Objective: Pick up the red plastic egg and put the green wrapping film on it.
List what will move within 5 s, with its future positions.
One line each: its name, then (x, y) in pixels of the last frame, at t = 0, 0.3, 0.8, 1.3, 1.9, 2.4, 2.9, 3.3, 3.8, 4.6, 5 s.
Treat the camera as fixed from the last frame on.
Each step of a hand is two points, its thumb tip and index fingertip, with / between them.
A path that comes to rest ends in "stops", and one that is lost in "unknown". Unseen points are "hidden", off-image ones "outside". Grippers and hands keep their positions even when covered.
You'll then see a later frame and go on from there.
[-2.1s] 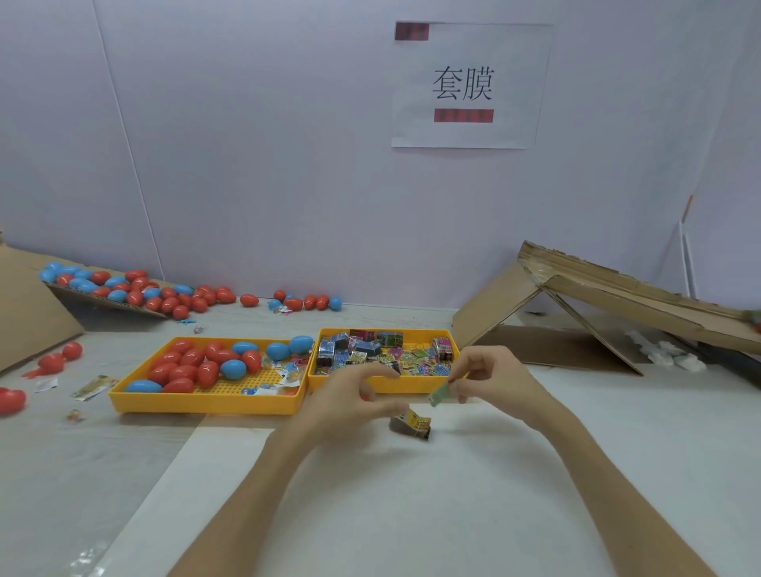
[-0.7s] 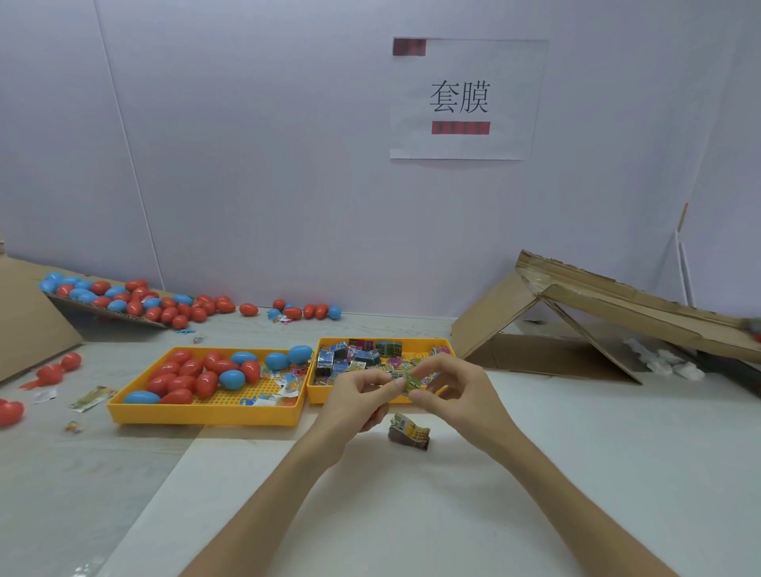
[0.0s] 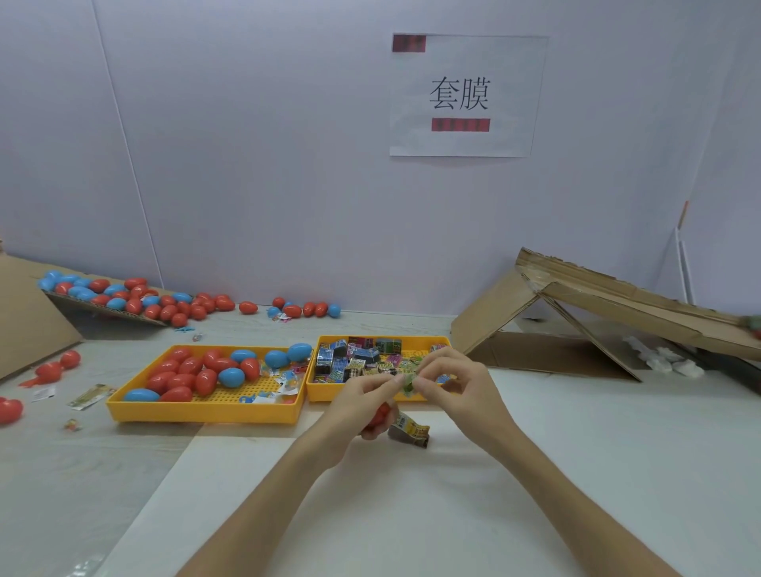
red plastic egg: (378, 415) (380, 395) (383, 379) (389, 367) (394, 367) (393, 367) (399, 371) (402, 372) (396, 372) stops
green wrapping film: (409, 381) (421, 375) (414, 373) (420, 367) (419, 369) (418, 367) (419, 367) (423, 365) (415, 364) stops
left hand: (405, 373)/(416, 392) (384, 384)/(408, 372) (386, 366)/(402, 363) (396, 372)/(388, 348) (391, 370)/(395, 353) (395, 373)/(392, 352) (400, 377)/(398, 360) (404, 376)/(400, 360) (403, 376)/(400, 360) (410, 383)/(406, 363) (408, 381)/(403, 362)
right hand: (412, 382)/(416, 391) (428, 369)/(432, 381) (432, 375)/(418, 365) (433, 369)/(421, 354) (433, 372)/(419, 357) (431, 371)/(417, 357) (428, 368)/(420, 358) (427, 369)/(425, 367) (424, 369)/(419, 362) (420, 373)/(419, 372) (417, 370)/(410, 371)

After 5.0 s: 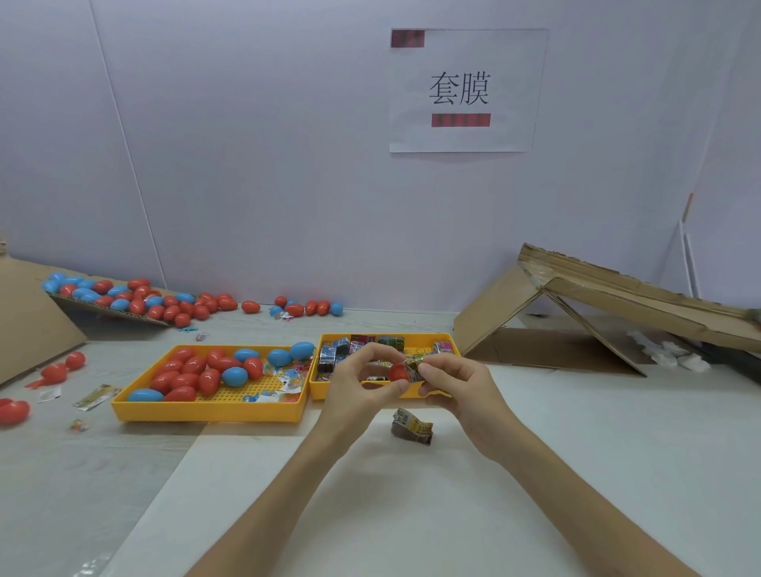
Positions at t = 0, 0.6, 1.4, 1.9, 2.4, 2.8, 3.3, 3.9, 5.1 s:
green wrapping film: (414, 365) (414, 367) (408, 368) (409, 367) (412, 369) (415, 376) (400, 383) (402, 380) (407, 373)
left hand: (410, 379)/(406, 360) (410, 380)/(405, 359) (403, 374)/(398, 362) (405, 376)/(397, 359) (399, 366)/(405, 361) (408, 372)/(409, 358) (394, 379)/(408, 356) (398, 369)/(408, 352) (402, 364)/(404, 343)
right hand: (420, 368)/(412, 368) (418, 370)/(410, 370) (408, 380)/(410, 374) (409, 382)/(410, 356) (406, 381)/(412, 360) (403, 388)/(402, 366) (397, 391)/(395, 367) (399, 389)/(398, 361) (413, 370)/(404, 356)

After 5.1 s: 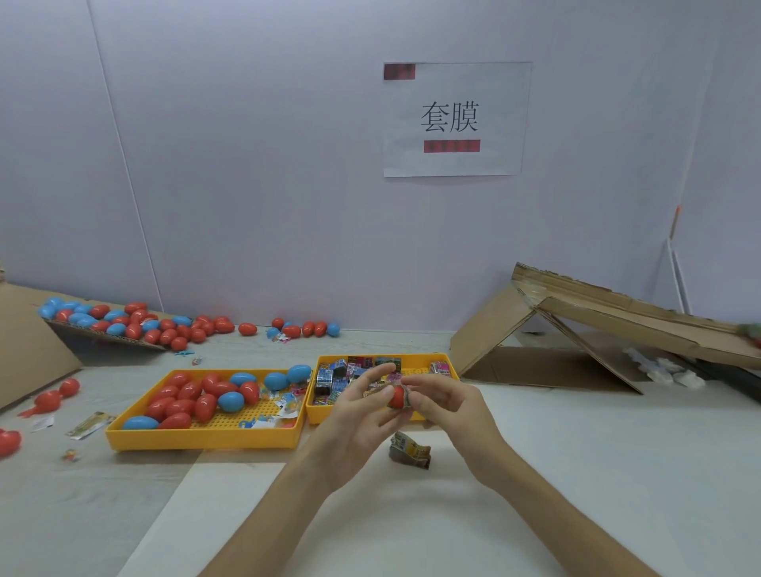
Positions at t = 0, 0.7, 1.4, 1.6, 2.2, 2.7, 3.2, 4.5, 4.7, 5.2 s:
red plastic egg: (397, 396) (403, 397) (401, 389) (402, 392) (372, 378) (368, 378) (388, 389) (400, 399) (402, 397) (404, 393)
green wrapping film: (403, 396) (405, 395) (407, 392) (408, 393) (375, 382) (368, 378) (389, 389) (397, 401) (400, 399) (405, 393)
left hand: (398, 388)/(400, 365) (404, 392)/(402, 369) (391, 378)/(409, 372) (394, 380)/(411, 380) (370, 365)/(381, 370) (354, 367)/(378, 375) (372, 385)/(390, 378) (396, 385)/(407, 399) (402, 388)/(411, 396) (401, 389)/(417, 388)
right hand: (410, 394)/(400, 379) (412, 390)/(411, 388) (410, 398)/(415, 389) (400, 405)/(410, 390) (416, 394)/(410, 378) (424, 412)/(411, 399) (397, 408)/(403, 384) (459, 363)/(449, 383) (407, 401)/(409, 395) (414, 396)/(414, 392)

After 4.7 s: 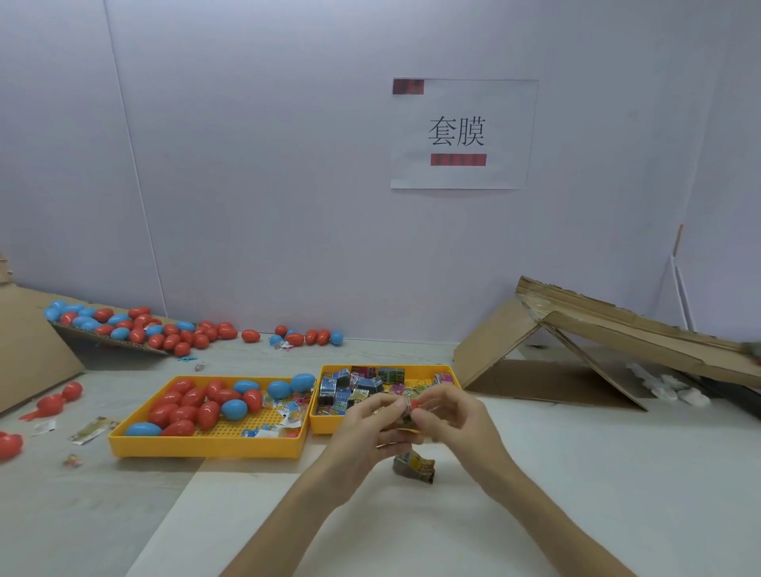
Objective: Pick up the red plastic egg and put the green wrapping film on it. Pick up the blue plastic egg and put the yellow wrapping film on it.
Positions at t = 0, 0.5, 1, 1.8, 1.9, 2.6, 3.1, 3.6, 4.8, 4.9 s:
red plastic egg: (408, 409) (410, 406) (412, 407) (406, 405) (406, 402) (420, 416) (449, 363) (599, 310) hidden hidden
green wrapping film: (405, 412) (411, 406) (414, 407) (411, 409) (410, 409) (416, 416) (450, 369) (600, 310) hidden hidden
left hand: (408, 400)/(416, 408) (407, 401)/(422, 401) (405, 395)/(422, 402) (407, 389)/(417, 399) (404, 386)/(417, 403) (412, 410)/(413, 406) (396, 400)/(404, 410) (397, 404)/(406, 407) (261, 395)/(265, 376) (247, 399)/(246, 378)
right hand: (412, 413)/(414, 407) (420, 409)/(419, 405) (422, 406)/(420, 405) (415, 410)/(410, 393) (418, 413)/(413, 397) (409, 428)/(412, 406) (457, 363)/(448, 359) (480, 321)/(469, 319) (421, 465)/(412, 467) (422, 462)/(413, 463)

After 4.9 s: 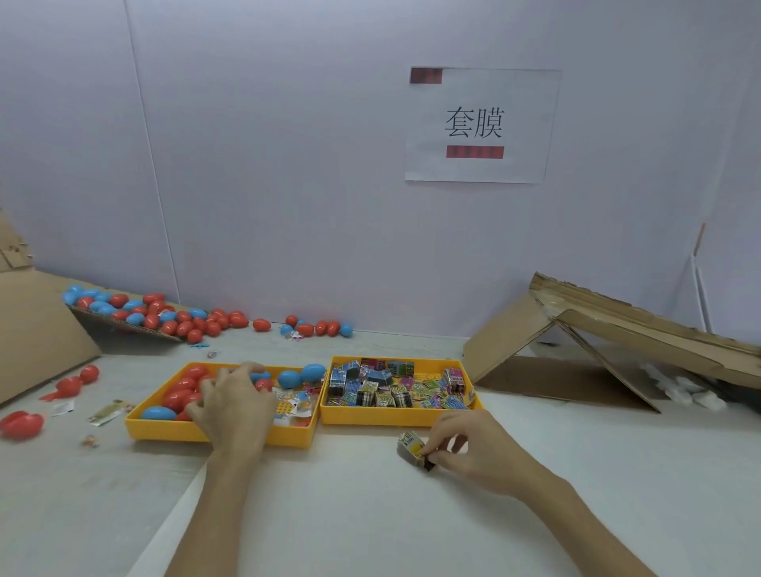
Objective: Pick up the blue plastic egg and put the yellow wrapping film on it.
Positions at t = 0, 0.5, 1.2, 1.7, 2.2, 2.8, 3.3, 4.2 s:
blue plastic egg: hidden hidden (396, 440) (389, 435) (389, 432) (391, 409) (392, 407) (389, 400)
yellow wrapping film: (416, 447) (415, 446) (415, 452) (424, 455) (441, 449) (432, 415) (423, 406) (430, 399)
left hand: (259, 387)/(258, 367) (249, 382)/(255, 376) (408, 462)/(407, 447) (407, 463)/(402, 441) (410, 463)/(402, 441) (429, 423)/(411, 417) (428, 421)/(414, 413) (423, 404)/(412, 404)
right hand: (431, 455)/(422, 457) (430, 452)/(425, 452) (433, 453)/(425, 452) (440, 457)/(436, 456) (465, 443)/(454, 447) (437, 418)/(443, 412) (424, 415)/(426, 397) (436, 409)/(436, 395)

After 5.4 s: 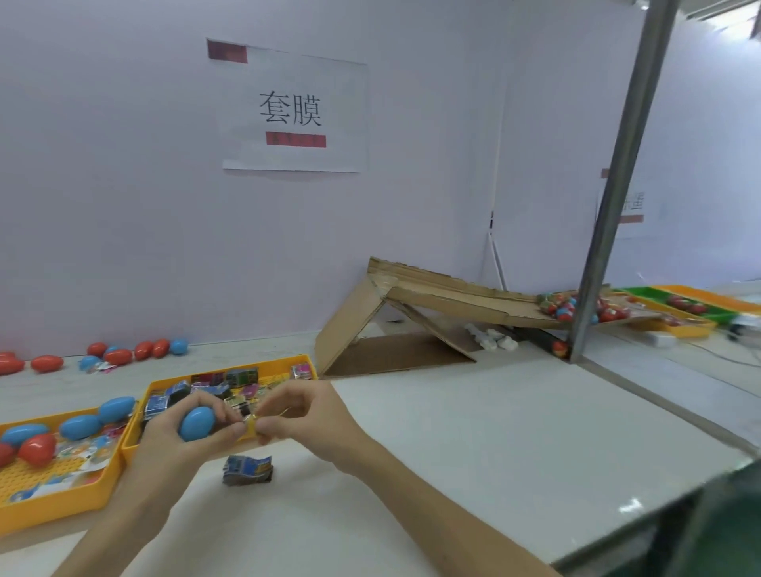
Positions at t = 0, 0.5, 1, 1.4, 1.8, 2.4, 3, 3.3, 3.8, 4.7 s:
blue plastic egg: (197, 424) (193, 426) (196, 426) (208, 429) (215, 425) (215, 424) (218, 411) (225, 396) (224, 393) (235, 415)
yellow wrapping film: (249, 422) (247, 430) (247, 417) (261, 418) (266, 413) (259, 417) (261, 406) (263, 402) (266, 395) (253, 405)
left hand: (247, 432)/(231, 428) (236, 442)/(221, 428) (232, 442)/(218, 432) (249, 438)/(239, 433) (270, 424)/(247, 428) (253, 422)/(241, 422) (216, 389)/(245, 395) (216, 393)/(228, 374) (205, 388)/(226, 381) (225, 394)/(245, 411)
right hand: (257, 422)/(258, 407) (252, 427)/(258, 427) (264, 414)/(261, 409) (276, 417)/(272, 419) (275, 415)/(268, 422) (264, 412)/(264, 417) (265, 406)/(265, 407) (283, 401)/(265, 392) (280, 396)/(267, 386) (275, 403)/(256, 398)

